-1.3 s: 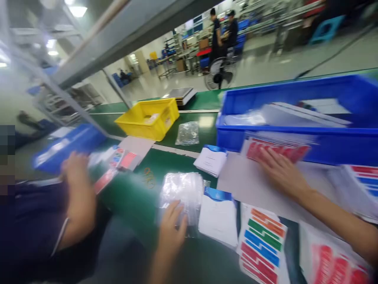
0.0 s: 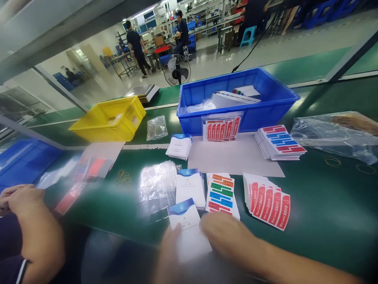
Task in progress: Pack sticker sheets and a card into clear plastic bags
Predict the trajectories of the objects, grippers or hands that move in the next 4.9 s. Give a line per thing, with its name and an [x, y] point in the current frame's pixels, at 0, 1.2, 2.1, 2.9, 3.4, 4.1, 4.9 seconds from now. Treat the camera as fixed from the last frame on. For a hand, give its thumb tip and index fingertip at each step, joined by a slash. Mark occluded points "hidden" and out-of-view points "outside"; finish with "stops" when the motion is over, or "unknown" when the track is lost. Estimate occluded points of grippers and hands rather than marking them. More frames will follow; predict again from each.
white and blue card: [188, 227] [197, 230] outside [252, 247] [251, 249] [243, 243] [234, 237]
multicolored sticker sheet: [221, 195] [225, 249] [265, 273] hidden hidden hidden hidden
red sticker sheet: [269, 204] [269, 204] [274, 206] hidden hidden [257, 247] [255, 275]
clear plastic bag: [158, 188] [158, 188] [158, 188] [158, 188] [158, 188] [157, 188] [233, 244]
left hand: [177, 221]/[184, 219] [199, 229]/[204, 225] [254, 276]/[253, 266] [244, 261]/[259, 261] [212, 232]/[209, 219] [161, 196]/[162, 199] [248, 267]/[244, 277]
right hand: [206, 229]/[201, 227] [236, 229]/[241, 236] [297, 196]/[299, 204] [269, 259]/[266, 223] [266, 255]/[261, 255] [265, 251]/[259, 242] [250, 258]/[245, 267]

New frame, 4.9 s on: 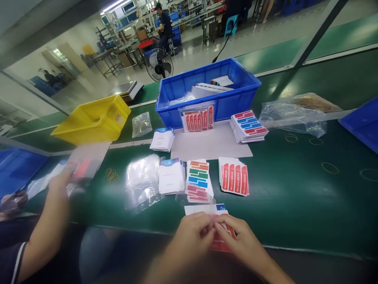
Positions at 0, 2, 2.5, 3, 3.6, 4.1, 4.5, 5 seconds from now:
red sticker sheet: [220, 235] [247, 223] [260, 234] [264, 261] [257, 252] [252, 251] [238, 240] hidden
clear plastic bag: [204, 215] [155, 210] [191, 220] [204, 223] [207, 219] [215, 226] [232, 239] [225, 232]
left hand: [212, 229]/[207, 236] [159, 216]/[160, 222] [199, 224]/[203, 235] [227, 232]/[232, 238] [231, 234]/[235, 240] [238, 241]/[242, 252] [234, 235]/[236, 250] [227, 233]/[225, 250]
right hand: [215, 223]/[212, 231] [249, 226]/[246, 204] [259, 237]/[249, 227] [268, 256]/[254, 246] [260, 246]/[249, 235] [266, 244]/[249, 226] outside/[246, 244] [231, 276]/[225, 239]

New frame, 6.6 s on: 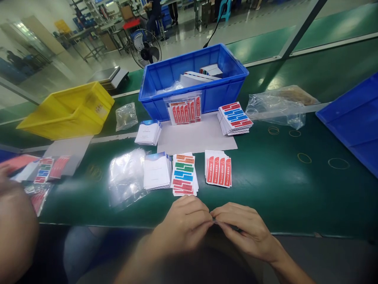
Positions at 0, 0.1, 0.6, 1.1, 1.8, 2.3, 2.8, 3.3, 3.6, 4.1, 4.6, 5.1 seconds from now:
red sticker sheet: hidden hidden [198, 195] [183, 112] stops
clear plastic bag: [213, 221] [213, 220] [195, 195] [183, 110] stops
white and blue card: [157, 170] [157, 170] [157, 170] [158, 173] [154, 188] [152, 194] [164, 200] [169, 200] [172, 198] [183, 193] [217, 206] [209, 207]
multicolored sticker sheet: [184, 174] [184, 174] [184, 174] [184, 174] [183, 174] [186, 182] [184, 208] [189, 210] [192, 209] hidden hidden hidden
red sticker sheet: [219, 170] [219, 170] [219, 170] [219, 170] [219, 170] [219, 170] [219, 170] [219, 171] [219, 170] [201, 204] hidden hidden
left hand: [212, 221]/[216, 226] [210, 220]/[214, 225] [181, 198]/[176, 179] [153, 192]/[153, 175] [143, 200]/[141, 190] [141, 198]/[144, 195] [169, 205]/[173, 195] [176, 207]/[178, 196] [178, 206]/[181, 195] [187, 203]/[193, 193] [202, 218]/[213, 213] [145, 192]/[144, 191]
right hand: [221, 221]/[213, 224] [219, 220]/[212, 224] [199, 178]/[194, 182] [185, 106]/[183, 100] [190, 155]/[194, 160] [190, 159]/[192, 165] [191, 170]/[191, 168] [224, 159]/[232, 162] [228, 157]/[232, 162] [215, 182]/[217, 191] [216, 209]/[211, 191] [215, 208]/[210, 209]

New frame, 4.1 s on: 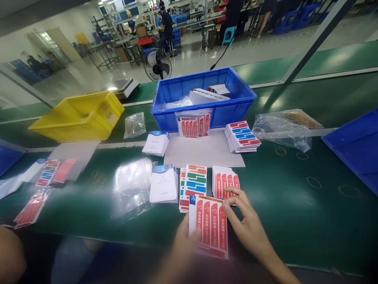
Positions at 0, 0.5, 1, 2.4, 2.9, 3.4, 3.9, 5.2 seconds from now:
white and blue card: [193, 211] [229, 229] [219, 229] [198, 221] [207, 224] [206, 221] hidden hidden
red sticker sheet: [211, 226] hidden hidden [211, 251] [208, 252] [219, 248] hidden [253, 273]
clear plastic bag: [132, 188] [132, 188] [133, 187] [200, 211] [199, 212] [183, 230] [153, 219] [204, 231]
left hand: [199, 224]/[203, 212] [213, 241]/[225, 236] [151, 205]/[149, 203] [203, 240]/[202, 247] [193, 231]/[196, 242] [205, 241]/[208, 252] [152, 232]/[156, 242] [227, 249]/[231, 257]
right hand: [227, 203]/[229, 212] [227, 231]/[222, 211] [226, 231]/[220, 232] [208, 233]/[206, 243] [208, 236]/[207, 247] [214, 235]/[213, 247] unknown

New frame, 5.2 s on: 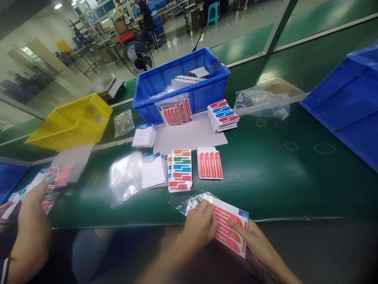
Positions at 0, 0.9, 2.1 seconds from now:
clear plastic bag: [192, 205] [191, 215] [203, 205]
left hand: [210, 215]/[214, 220] [186, 206]/[186, 221] [199, 208]/[201, 207]
right hand: [228, 219]/[219, 214] [206, 242]/[207, 210] [217, 208]/[209, 206]

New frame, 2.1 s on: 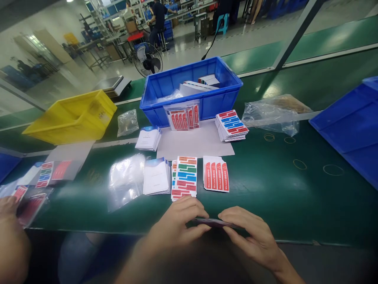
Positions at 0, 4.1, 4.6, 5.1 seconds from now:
clear plastic bag: [213, 222] [180, 119] stops
white and blue card: [156, 176] hidden [174, 193] [186, 200]
multicolored sticker sheet: [187, 174] hidden [189, 202] hidden
red sticker sheet: [217, 176] [217, 175] [217, 172] [195, 196]
right hand: [227, 226]/[220, 225] [222, 193]/[219, 174] [221, 184]/[224, 181] [204, 226]/[195, 220]

